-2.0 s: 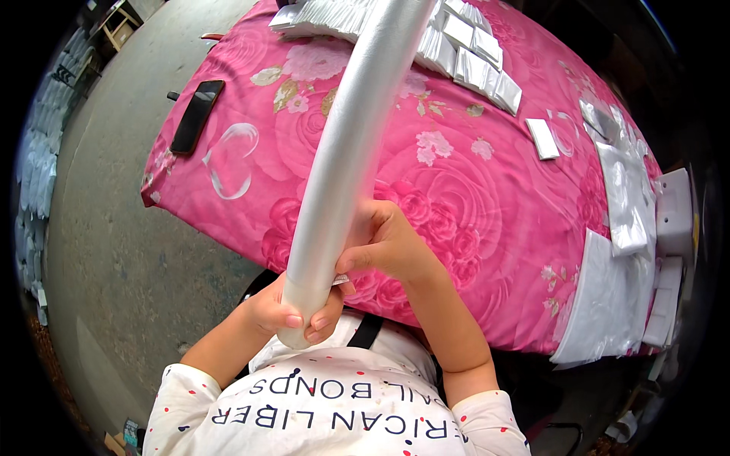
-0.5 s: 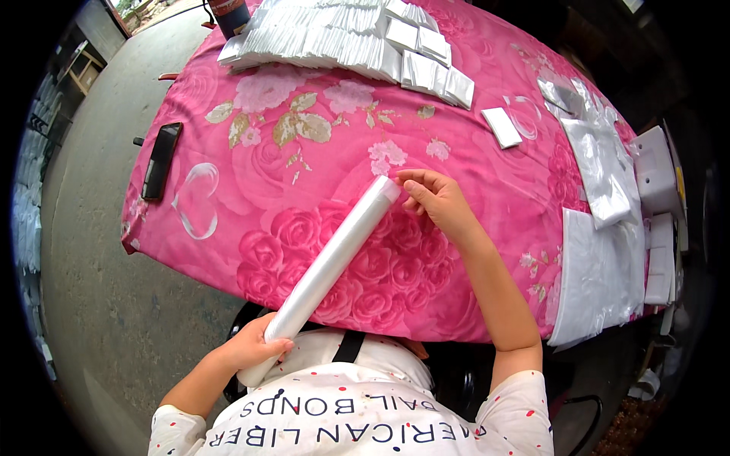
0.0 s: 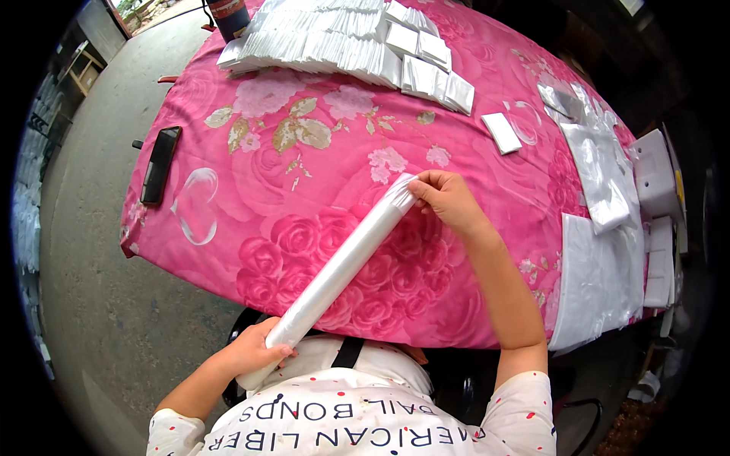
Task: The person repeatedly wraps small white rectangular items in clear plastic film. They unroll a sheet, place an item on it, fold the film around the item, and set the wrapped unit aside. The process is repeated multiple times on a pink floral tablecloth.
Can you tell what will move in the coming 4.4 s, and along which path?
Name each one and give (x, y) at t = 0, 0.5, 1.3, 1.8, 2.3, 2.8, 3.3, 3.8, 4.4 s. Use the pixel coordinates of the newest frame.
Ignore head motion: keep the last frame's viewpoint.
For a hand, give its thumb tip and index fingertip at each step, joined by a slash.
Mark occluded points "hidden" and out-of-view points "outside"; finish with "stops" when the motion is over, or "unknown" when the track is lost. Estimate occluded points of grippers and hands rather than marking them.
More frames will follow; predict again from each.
white plastic tube: (325, 287) (310, 336) (393, 241) (409, 225) (489, 212) (439, 209) (403, 257) (412, 154) (412, 162)
translucent white plastic bag: (344, 262) (445, 222) (413, 221) (411, 215) (408, 233) (410, 232) (397, 233) (399, 243) (398, 256)
left hand: (293, 351)/(294, 332) (255, 376)/(257, 359) (368, 347)/(398, 295) (385, 352)/(404, 309) (387, 306)/(386, 259) (395, 343)/(406, 290) (388, 337)/(409, 300) (373, 336)/(399, 316) (367, 319)/(396, 298)
right hand: (412, 182)/(409, 187) (511, 164)/(507, 166) (454, 148)/(450, 151) (432, 247)/(427, 215) (503, 252)/(511, 218) (459, 234)/(457, 203) (431, 264)/(415, 243) (433, 176)/(420, 151) (408, 291)/(396, 272)

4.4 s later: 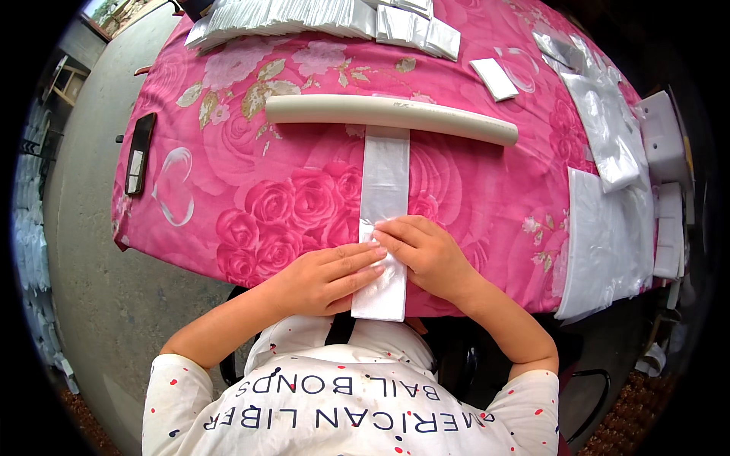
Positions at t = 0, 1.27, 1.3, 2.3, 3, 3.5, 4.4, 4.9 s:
translucent white plastic bag: (383, 217) (388, 179) (388, 178) (380, 223) (378, 232) (377, 246) (377, 211) (382, 214)
left hand: (354, 289)/(382, 265) (377, 232)/(384, 191) (376, 231)/(384, 191) (358, 272)/(370, 254) (360, 291)/(373, 278) (352, 279)/(367, 265) (375, 250)/(374, 198) unknown
right hand: (397, 256)/(382, 235) (404, 217)/(401, 183) (404, 217)/(398, 184) (404, 260)/(397, 247) (402, 276)/(393, 268) (399, 273)/(391, 262) (392, 219)/(396, 234) (393, 229)/(401, 237)

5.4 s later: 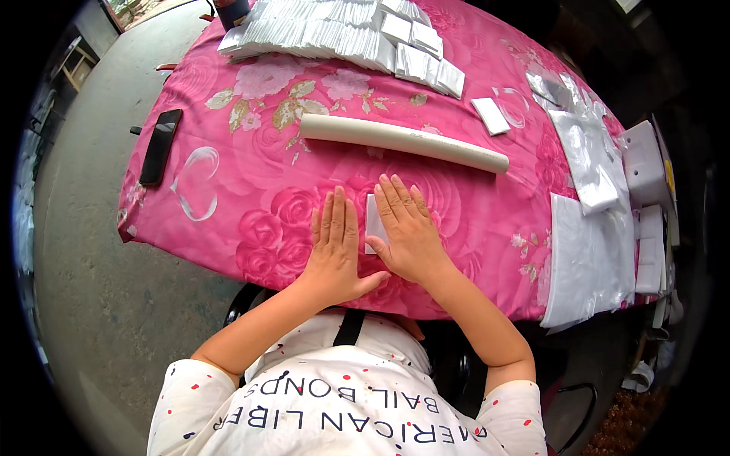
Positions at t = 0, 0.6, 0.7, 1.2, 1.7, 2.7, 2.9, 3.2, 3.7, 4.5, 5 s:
translucent white plastic bag: (382, 223) (302, 289) (297, 296) (458, 133) (480, 118) (442, 84) (439, 78) hidden hidden hidden hidden
bunch of folded white packets: (429, 71) (429, 71) (429, 71) (429, 71) (429, 71) (430, 82) (429, 82) (445, 64) (440, 78) (411, 65) (392, 58)
left hand: (377, 273)/(349, 202) (298, 304)/(305, 302) (299, 305)/(302, 304) (346, 215)/(351, 187) (382, 98)/(379, 78) (425, 62)/(415, 75) (430, 71)/(402, 74) (447, 71)/(425, 62) (446, 108)/(419, 54) (406, 102)/(408, 59) (394, 94)/(394, 51)
right hand: (368, 239)/(381, 190) (284, 304)/(291, 254) (291, 307)/(284, 271) (467, 136)/(466, 131) (479, 115)/(482, 116) (441, 85)/(447, 90) (437, 83)/(441, 89) (441, 80)/(446, 71) (430, 105)/(442, 73) (426, 58)/(420, 62) (406, 52)/(412, 64)

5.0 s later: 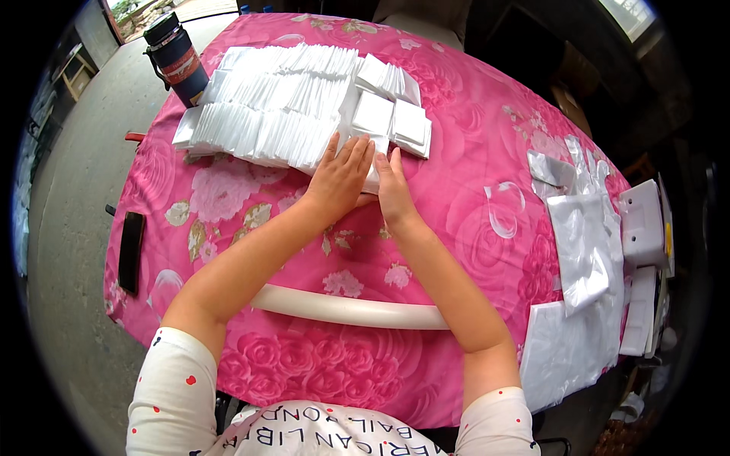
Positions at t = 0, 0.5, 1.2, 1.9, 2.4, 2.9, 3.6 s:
white plastic tube: (354, 312) (384, 307) (346, 298) (335, 305) (352, 282) (363, 261) (338, 222)
small stack of white plastic bags: (579, 249) (579, 249) (588, 253) (597, 205) (603, 217) stops
large pack of clear plastic sheets: (574, 333) (574, 333) (574, 333) (574, 333) (575, 341) (569, 344) (560, 349)
left hand: (370, 196)/(370, 144) (362, 274)/(378, 226) (345, 331)/(358, 295) (344, 329)/(355, 299) (350, 313)/(363, 282) (364, 299)/(383, 259) (327, 263)/(332, 225)
right hand: (383, 153)/(393, 153) (474, 321)/(481, 300) (567, 303)/(557, 306) (571, 230)/(574, 227) (512, 366)/(534, 352) (520, 382)/(526, 374) (486, 357)/(483, 362)

